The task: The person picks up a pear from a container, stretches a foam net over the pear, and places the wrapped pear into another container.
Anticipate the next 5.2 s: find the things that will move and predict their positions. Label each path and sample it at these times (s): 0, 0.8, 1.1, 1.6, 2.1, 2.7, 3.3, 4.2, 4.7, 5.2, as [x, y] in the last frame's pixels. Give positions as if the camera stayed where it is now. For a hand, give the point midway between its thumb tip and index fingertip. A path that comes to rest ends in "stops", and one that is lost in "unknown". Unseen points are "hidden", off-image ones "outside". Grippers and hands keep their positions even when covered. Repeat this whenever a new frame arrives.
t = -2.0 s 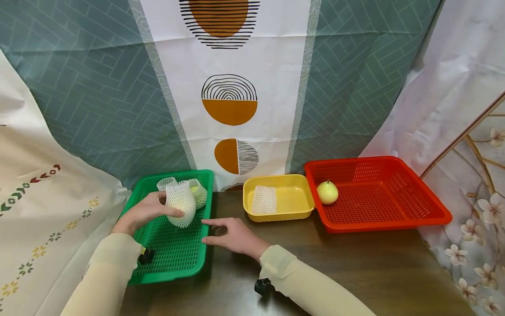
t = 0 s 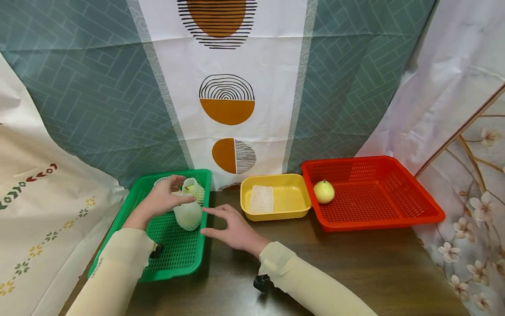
yellow-green pear: [324, 192] [324, 192] [324, 192] [324, 192] [323, 193] [321, 190] [322, 192] [321, 173] [300, 186] [288, 203]
left hand: [187, 187] [226, 179] [242, 175] [299, 193] [318, 205] [319, 208] [318, 208] [316, 209] [280, 198] [256, 200]
right hand: [201, 220] [232, 193] [267, 174] [315, 163] [319, 175] [318, 190] [320, 193] [318, 169] [295, 180] [282, 201]

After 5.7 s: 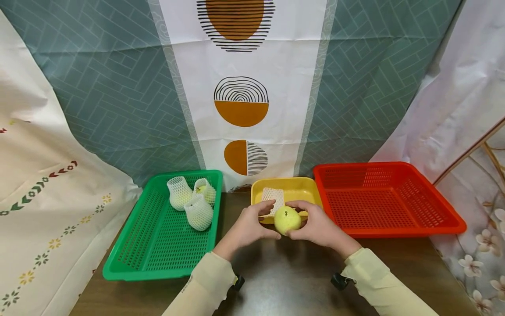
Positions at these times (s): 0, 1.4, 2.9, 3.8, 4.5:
yellow-green pear: [287, 220] [283, 236] stops
left hand: [276, 218] [284, 241] [266, 194] [254, 206] [254, 206]
right hand: [283, 220] [278, 239] [284, 219] [271, 204] [274, 208]

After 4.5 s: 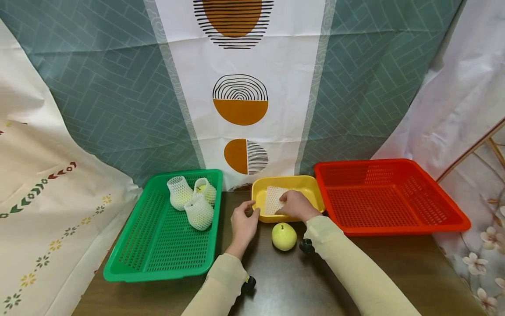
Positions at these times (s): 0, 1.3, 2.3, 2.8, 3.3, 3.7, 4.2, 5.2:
white foam net sleeve: [275, 200] [281, 196] [272, 190] [265, 177] [274, 186] [286, 195] [280, 194] [271, 214]
left hand: [254, 205] [255, 205] [266, 192] [261, 186] [276, 196] [273, 190] [275, 194] [273, 198]
right hand: [275, 208] [286, 194] [278, 195] [278, 198] [281, 195] [283, 194] [281, 196] [280, 202]

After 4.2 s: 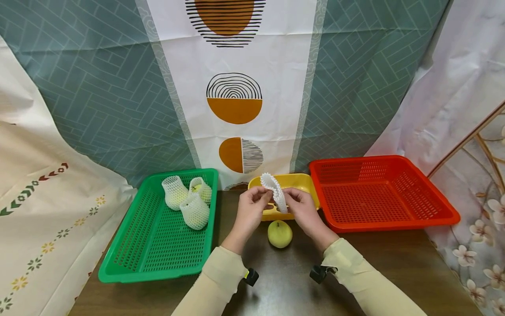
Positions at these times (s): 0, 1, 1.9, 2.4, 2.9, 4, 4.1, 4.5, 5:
white foam net sleeve: [275, 192] [266, 212] [275, 222] [277, 223] [278, 223] [275, 212] [275, 212] [277, 216] [277, 217]
left hand: [270, 192] [268, 196] [265, 218] [264, 225] [264, 225] [270, 231] [269, 232] [277, 233] [279, 230]
right hand: [276, 194] [275, 200] [282, 221] [287, 224] [290, 226] [283, 225] [283, 226] [285, 227] [278, 227]

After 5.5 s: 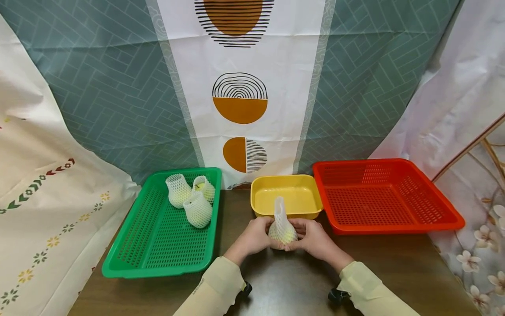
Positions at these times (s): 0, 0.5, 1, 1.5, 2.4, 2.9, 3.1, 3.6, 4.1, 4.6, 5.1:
yellow-green pear: [282, 234] [281, 234] [282, 234] [282, 235] [282, 218] [280, 204] [280, 202] [284, 193] [284, 194] [284, 193] [275, 185]
white foam net sleeve: [282, 224] [280, 225] [282, 228] [281, 230] [279, 210] [278, 196] [279, 193] [284, 187] [284, 188] [284, 187] [274, 178]
left hand: [282, 237] [279, 231] [282, 238] [281, 235] [278, 216] [275, 201] [277, 201] [268, 192] [267, 195] [269, 198] [271, 185]
right hand: [283, 234] [284, 226] [284, 234] [287, 229] [284, 213] [282, 199] [283, 199] [287, 191] [284, 192] [286, 189] [285, 183]

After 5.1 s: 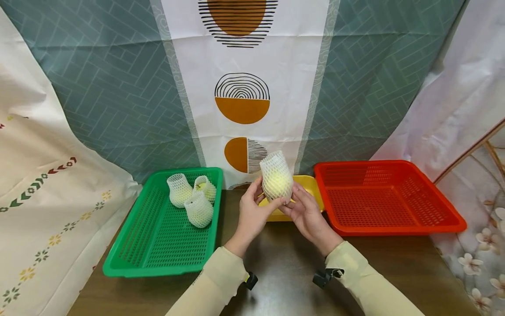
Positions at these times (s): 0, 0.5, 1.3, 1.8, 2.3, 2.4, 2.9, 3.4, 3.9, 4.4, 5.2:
yellow-green pear: [277, 185] [275, 180] [281, 179] [284, 181] [281, 183] [281, 183] [278, 187] [276, 188] [271, 188] [255, 183] [192, 175]
white foam net sleeve: [276, 178] [276, 175] [284, 173] [286, 175] [282, 178] [282, 179] [279, 182] [275, 184] [270, 184] [254, 179] [188, 172]
left hand: [273, 185] [266, 182] [268, 180] [269, 185] [275, 177] [277, 179] [276, 188] [277, 188] [272, 190] [255, 181] [190, 176]
right hand: [286, 183] [285, 184] [289, 182] [286, 182] [284, 185] [283, 186] [281, 190] [278, 191] [272, 191] [261, 185] [221, 220]

